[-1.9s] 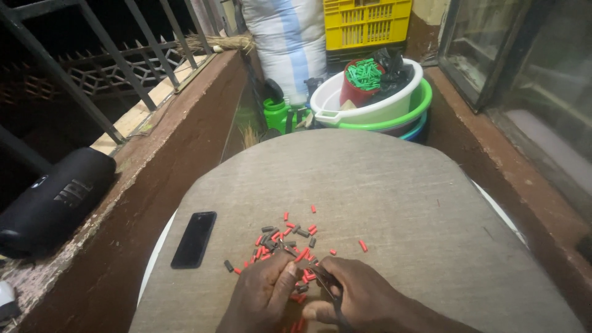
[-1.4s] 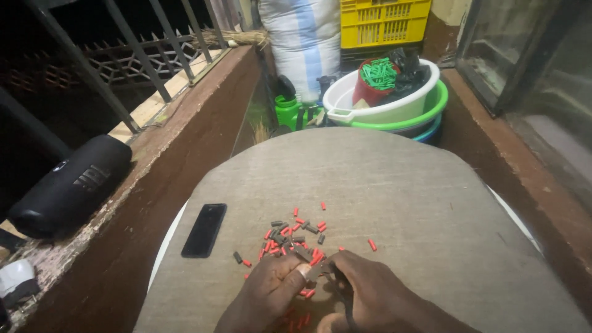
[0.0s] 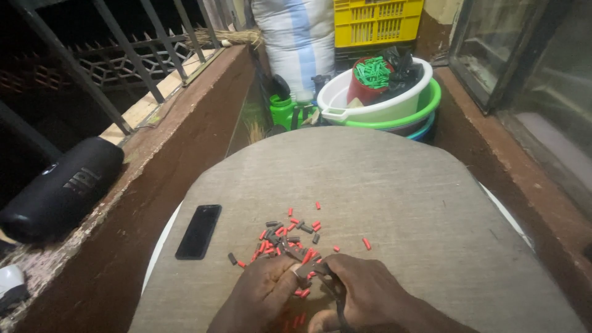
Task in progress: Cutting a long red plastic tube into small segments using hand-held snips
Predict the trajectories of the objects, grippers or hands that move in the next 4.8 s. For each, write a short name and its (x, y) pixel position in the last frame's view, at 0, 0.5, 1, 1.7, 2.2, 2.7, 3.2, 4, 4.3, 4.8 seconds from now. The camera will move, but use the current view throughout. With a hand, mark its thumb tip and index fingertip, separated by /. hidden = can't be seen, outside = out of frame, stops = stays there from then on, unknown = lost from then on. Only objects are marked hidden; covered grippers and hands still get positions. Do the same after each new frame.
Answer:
left hand: (303, 267)/(285, 291) (295, 275)/(296, 296) (300, 272)/(291, 296) (302, 256)/(309, 271) (305, 261)/(301, 278) (295, 262)/(285, 282) (303, 266)/(305, 290) (300, 272)/(290, 292) (296, 273)/(294, 294) (296, 277)/(290, 301)
right hand: (308, 332)/(328, 287) (306, 306)/(324, 291) (312, 295)/(322, 286) (319, 313)/(332, 281) (321, 317)/(329, 287) (301, 316)/(318, 296) (311, 323)/(314, 280) (312, 302)/(316, 282) (303, 311)/(323, 289) (312, 295)/(323, 291)

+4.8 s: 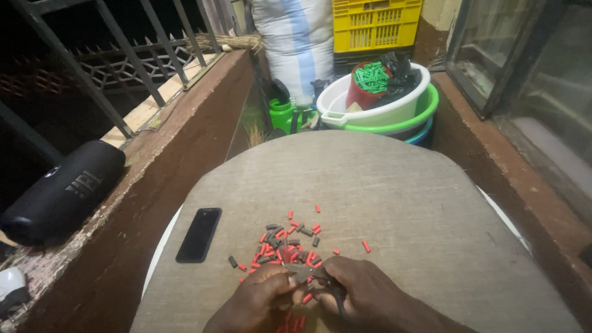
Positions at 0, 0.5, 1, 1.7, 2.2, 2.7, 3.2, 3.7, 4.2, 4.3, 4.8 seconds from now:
black-handled scissors: (320, 276) (333, 255) (329, 269) (321, 271) (320, 273) (318, 272) (333, 251) (330, 261) (331, 266) (326, 265) (325, 265)
long red plastic tube: (300, 257) (296, 253) (310, 254) (301, 253) (306, 259) (303, 258) (301, 257) (298, 239) (314, 250) (311, 248) (308, 253)
left hand: (298, 279)/(293, 303) (294, 260)/(313, 262) (305, 263)/(319, 275) (293, 264)/(289, 287) (301, 273)/(296, 289) (295, 273)/(297, 293) (301, 267)/(321, 261) (291, 247)/(311, 252) (307, 260)/(304, 274) (304, 257)/(302, 274) (303, 261)/(313, 278)
right hand: (314, 297)/(326, 293) (324, 298)/(341, 277) (318, 321)/(338, 292) (307, 314)/(336, 295) (309, 322)/(328, 293) (316, 304)/(338, 295) (319, 293)/(331, 266) (322, 309)/(332, 287) (318, 318)/(336, 289) (315, 313)/(337, 290) (315, 313)/(336, 281)

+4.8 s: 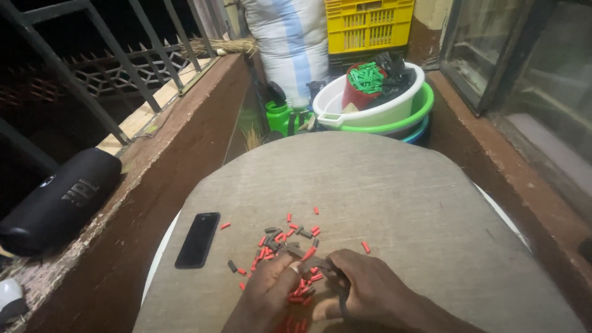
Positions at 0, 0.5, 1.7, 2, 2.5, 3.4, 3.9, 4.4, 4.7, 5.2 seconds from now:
black-handled scissors: (326, 265) (322, 269) (329, 262) (332, 266) (326, 267) (321, 269) (318, 271) (319, 275) (318, 276) (331, 263)
long red plastic tube: (308, 254) (308, 253) (306, 245) (313, 251) (304, 248) (304, 257) (299, 255) (297, 260) (296, 254) (294, 245)
left hand: (303, 262)/(313, 279) (297, 266)/(297, 283) (299, 251)/(314, 260) (306, 256)/(309, 277) (296, 256)/(302, 278) (301, 265)/(288, 286) (296, 271)/(287, 291) (300, 269)/(296, 290) (302, 267)/(300, 290) (288, 250)/(307, 252)
right hand: (316, 314)/(337, 281) (311, 312)/(340, 290) (320, 314)/(342, 288) (318, 320)/(338, 289) (310, 310)/(347, 289) (309, 314)/(334, 290) (314, 305)/(336, 293) (325, 304)/(340, 298) (325, 308)/(341, 299) (322, 312)/(343, 289)

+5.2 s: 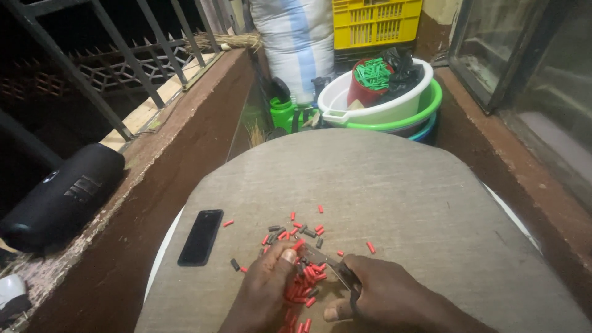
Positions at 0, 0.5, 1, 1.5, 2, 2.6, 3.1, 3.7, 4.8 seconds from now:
black-handled scissors: (336, 265) (337, 268) (330, 269) (326, 270) (321, 277) (336, 264) (336, 268) (327, 268) (325, 270)
long red plastic tube: (298, 246) (316, 254) (308, 249) (310, 256) (303, 252) (296, 247) (313, 257) (305, 251) (305, 261)
left hand: (291, 251)/(310, 254) (310, 260)/(310, 278) (299, 261)/(301, 279) (304, 262)/(300, 286) (298, 272)/(297, 297) (294, 251)/(313, 255) (305, 265)/(320, 273) (298, 261)/(298, 285) (297, 278)/(301, 292)
right hand: (326, 316)/(347, 292) (320, 324)/(343, 291) (314, 307)/(350, 292) (316, 316)/(343, 292) (312, 309)/(346, 299) (323, 315)/(351, 289) (318, 322)/(343, 287) (312, 313)/(349, 292) (316, 312)/(343, 289)

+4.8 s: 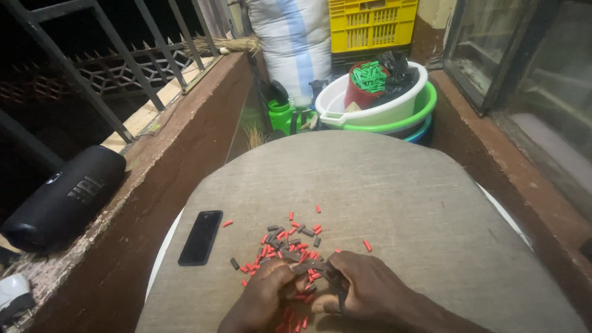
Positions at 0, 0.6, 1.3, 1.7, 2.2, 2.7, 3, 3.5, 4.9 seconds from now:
black-handled scissors: (323, 266) (324, 269) (326, 275) (335, 256) (332, 259) (331, 264) (331, 265) (325, 264) (324, 272)
long red plastic tube: (303, 257) (307, 259) (302, 277) (290, 249) (302, 251) (311, 256) (312, 257) (304, 250) (309, 261)
left hand: (296, 274)/(300, 287) (303, 271)/(297, 288) (308, 285)/(301, 303) (291, 254)/(310, 251) (301, 258)/(313, 269) (308, 263)/(305, 288) (310, 265)/(308, 288) (304, 257)/(301, 281) (311, 268)/(305, 297)
right hand: (315, 307)/(341, 284) (311, 313)/(340, 285) (324, 310)/(345, 294) (329, 302)/(352, 281) (322, 308)/(348, 285) (321, 317)/(346, 284) (322, 321)/(344, 287) (315, 303)/(347, 287) (320, 320)/(333, 289)

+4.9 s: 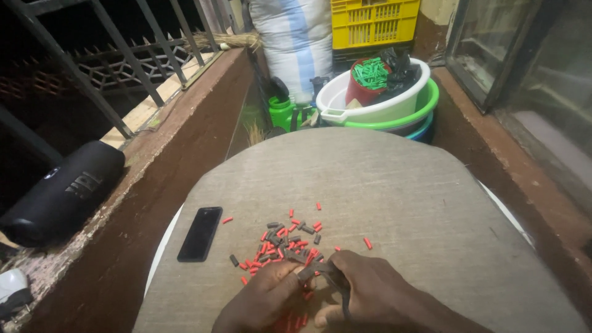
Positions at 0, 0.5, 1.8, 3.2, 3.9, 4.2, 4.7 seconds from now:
black-handled scissors: (325, 268) (321, 268) (328, 274) (360, 223) (359, 213) (359, 215) (363, 231)
left hand: (312, 265)/(306, 293) (309, 265)/(299, 293) (313, 275)/(305, 305) (245, 241)/(243, 222) (228, 233)/(235, 228) (261, 235)/(275, 233) (286, 315)/(263, 258)
right hand: (321, 317)/(334, 285) (313, 302)/(340, 291) (330, 313)/(344, 290) (379, 247)/(374, 251) (358, 237)/(352, 236) (359, 239)/(353, 235) (383, 263)/(380, 265)

